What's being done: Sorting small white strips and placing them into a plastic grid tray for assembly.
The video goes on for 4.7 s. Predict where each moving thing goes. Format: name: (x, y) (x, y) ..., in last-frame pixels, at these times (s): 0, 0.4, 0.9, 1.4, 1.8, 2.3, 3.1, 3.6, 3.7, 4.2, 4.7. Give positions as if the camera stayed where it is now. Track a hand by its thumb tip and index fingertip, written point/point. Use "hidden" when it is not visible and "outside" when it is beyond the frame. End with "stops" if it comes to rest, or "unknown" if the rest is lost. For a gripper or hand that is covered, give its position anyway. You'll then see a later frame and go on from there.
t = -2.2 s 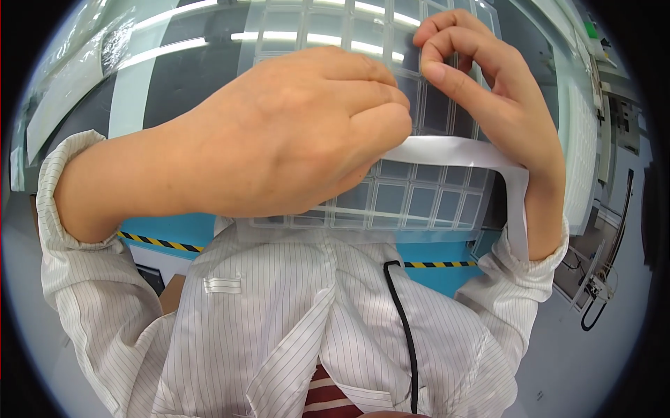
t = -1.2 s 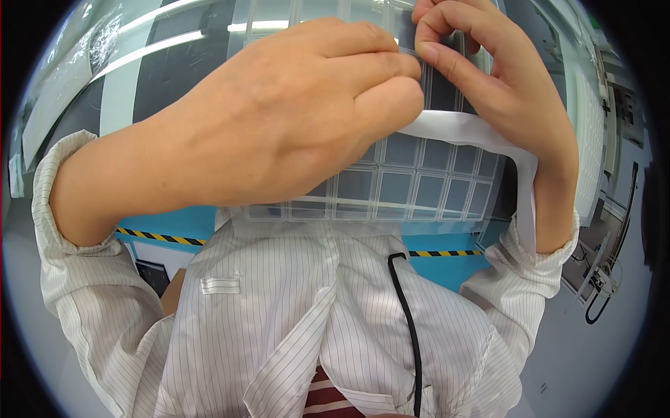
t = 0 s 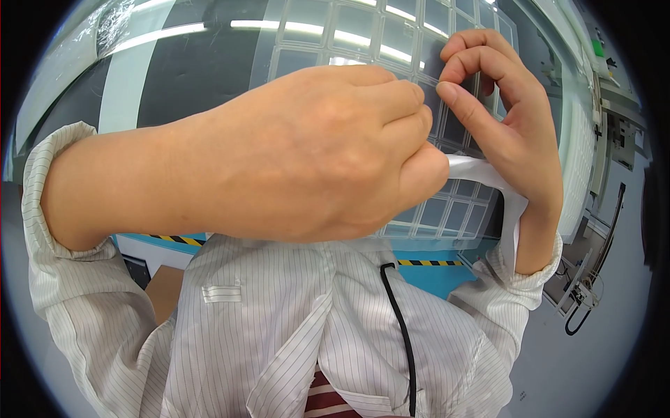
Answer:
long white backing paper strip: (482, 170) (479, 167) (481, 173) (493, 167) (475, 154) (506, 186) (517, 170) (512, 160) (516, 168) (513, 162) (505, 168)
left hand: (367, 171)/(374, 149) (365, 168)/(375, 145) (363, 167)/(374, 148) (397, 120)/(399, 107) (418, 103)/(392, 99) (413, 135)/(397, 135) (388, 150)/(421, 139) (385, 149)/(411, 140) (385, 148)/(409, 141) (408, 134)/(426, 119) (399, 156)/(414, 139)
right hand: (447, 91)/(454, 87) (442, 80)/(449, 77) (446, 79)/(449, 76) (460, 77)/(459, 49) (464, 139)/(463, 115) (506, 139)/(502, 130) (478, 96)/(483, 96) (479, 101)/(483, 95) (505, 138)/(504, 121) (479, 90)/(478, 92) (475, 95)/(477, 95)

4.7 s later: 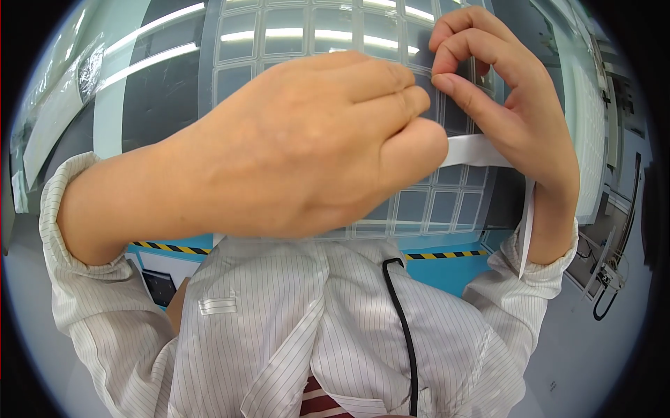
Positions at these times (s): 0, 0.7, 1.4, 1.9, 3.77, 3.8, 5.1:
long white backing paper strip: (484, 150) (480, 150) (487, 131) (520, 126) (490, 132) (483, 128) (470, 134)
left hand: (369, 153)/(380, 135) (374, 129)/(386, 122) (395, 92)/(377, 99) (407, 101)/(421, 89) (356, 115)/(373, 97) (355, 117)/(371, 99) (358, 125)/(362, 109)
right hand: (447, 78)/(451, 78) (447, 61)/(457, 57) (453, 114)/(462, 99) (466, 37)/(471, 39) (479, 84)/(482, 79) (459, 64)/(463, 61) (419, 34)/(421, 23)

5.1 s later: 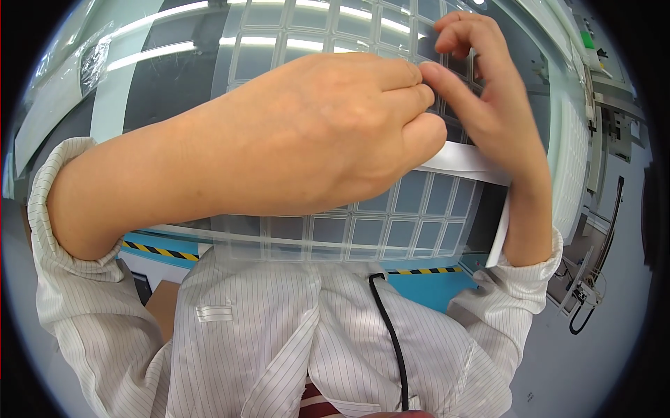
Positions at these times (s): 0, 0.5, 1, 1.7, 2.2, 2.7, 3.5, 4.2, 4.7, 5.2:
long white backing paper strip: (477, 163) (455, 152) (443, 141) (412, 110) (427, 109) (427, 110) (427, 117) (448, 122) (436, 125) (425, 126)
left hand: (371, 145)/(377, 129) (372, 126)/(382, 115) (369, 131)/(360, 127) (296, 104)/(307, 94) (316, 103)/(335, 89) (316, 101)/(329, 90) (344, 88)/(352, 69) (340, 126)/(339, 107) (330, 128)/(327, 108) (332, 124)/(330, 107)
right hand: (436, 62)/(439, 51) (429, 92)/(426, 77) (417, 125)/(416, 111) (369, 39)/(379, 43) (387, 43)/(392, 44) (386, 41)/(390, 42) (399, 53)/(395, 42) (400, 48)/(408, 43) (399, 42)/(399, 44) (388, 37)/(392, 28)

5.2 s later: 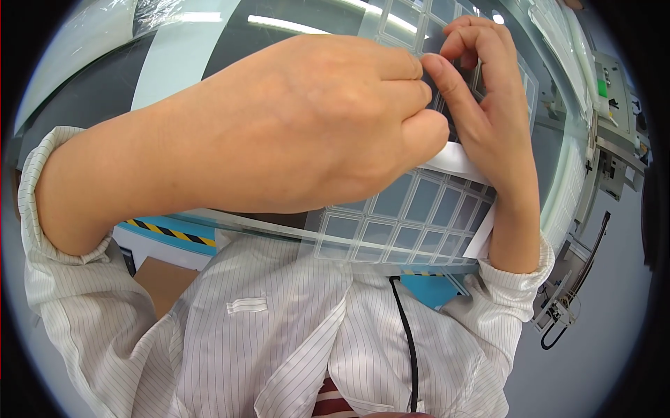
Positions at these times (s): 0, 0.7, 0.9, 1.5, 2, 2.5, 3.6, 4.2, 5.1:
long white backing paper strip: (464, 163) (406, 134) (452, 163) (451, 141) (448, 135) (442, 143) (436, 144) (445, 121) (433, 182)
left hand: (365, 139)/(369, 121) (375, 83)/(375, 99) (343, 97)/(357, 94) (325, 116)/(344, 110) (333, 110)/(348, 100) (352, 87)/(358, 56) (341, 108)/(342, 93) (380, 57)/(367, 51) (297, 168)/(332, 158)
right hand: (436, 56)/(441, 48) (404, 96)/(413, 79) (438, 61)/(435, 54) (403, 49)/(409, 54) (400, 52)/(406, 60) (411, 53)/(412, 61) (410, 25)/(428, 24) (422, 47)/(423, 21) (399, 105)/(402, 100)

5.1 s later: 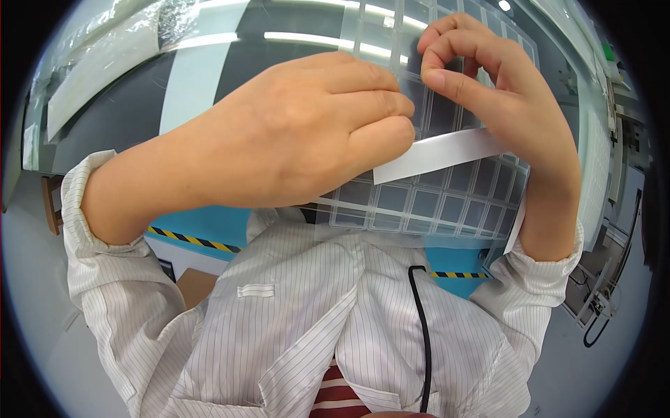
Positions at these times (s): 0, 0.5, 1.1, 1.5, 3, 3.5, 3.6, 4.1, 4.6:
long white backing paper strip: (479, 144) (491, 139) (489, 136) (479, 140) (535, 67) (555, 71) (552, 73) (523, 33) (476, 13)
left hand: (352, 146)/(387, 131) (367, 145)/(397, 121) (411, 123)/(410, 97) (404, 129)/(403, 108) outside unknown
right hand: (436, 80)/(438, 77) (436, 82)/(440, 79) (449, 56)/(448, 71) (446, 91)/(448, 86) (552, 76)/(496, 50) unknown

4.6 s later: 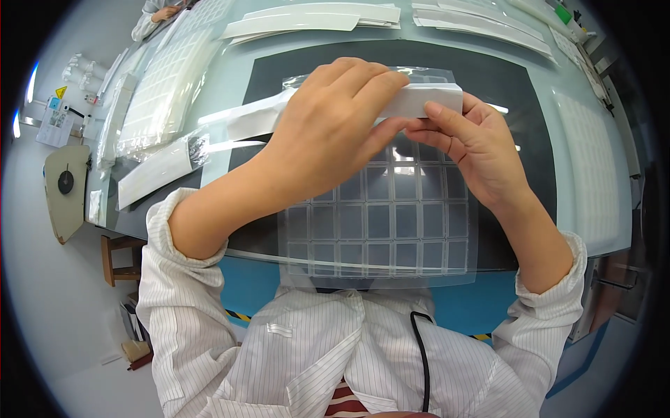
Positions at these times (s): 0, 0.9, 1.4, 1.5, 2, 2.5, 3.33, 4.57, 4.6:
long white backing paper strip: (377, 102) (334, 142) (308, 179) (308, 178) (310, 174) (312, 175) (315, 162) (304, 173) (304, 173)
left hand: (387, 112)/(398, 79) (330, 143)/(333, 137) (348, 181)/(349, 175) (353, 182)/(356, 176) (358, 178)/(362, 171) (358, 179)/(362, 172) (364, 171)/(368, 161) (354, 189)/(359, 179) (353, 190)/(359, 179)
right hand: (430, 104)/(414, 97) (395, 128)/(390, 117) (399, 131)/(400, 131) (394, 134)/(397, 134) (383, 139)/(388, 139) (386, 139)/(392, 141) (397, 144)/(395, 138) (390, 137)/(392, 136) (390, 137)/(392, 136)

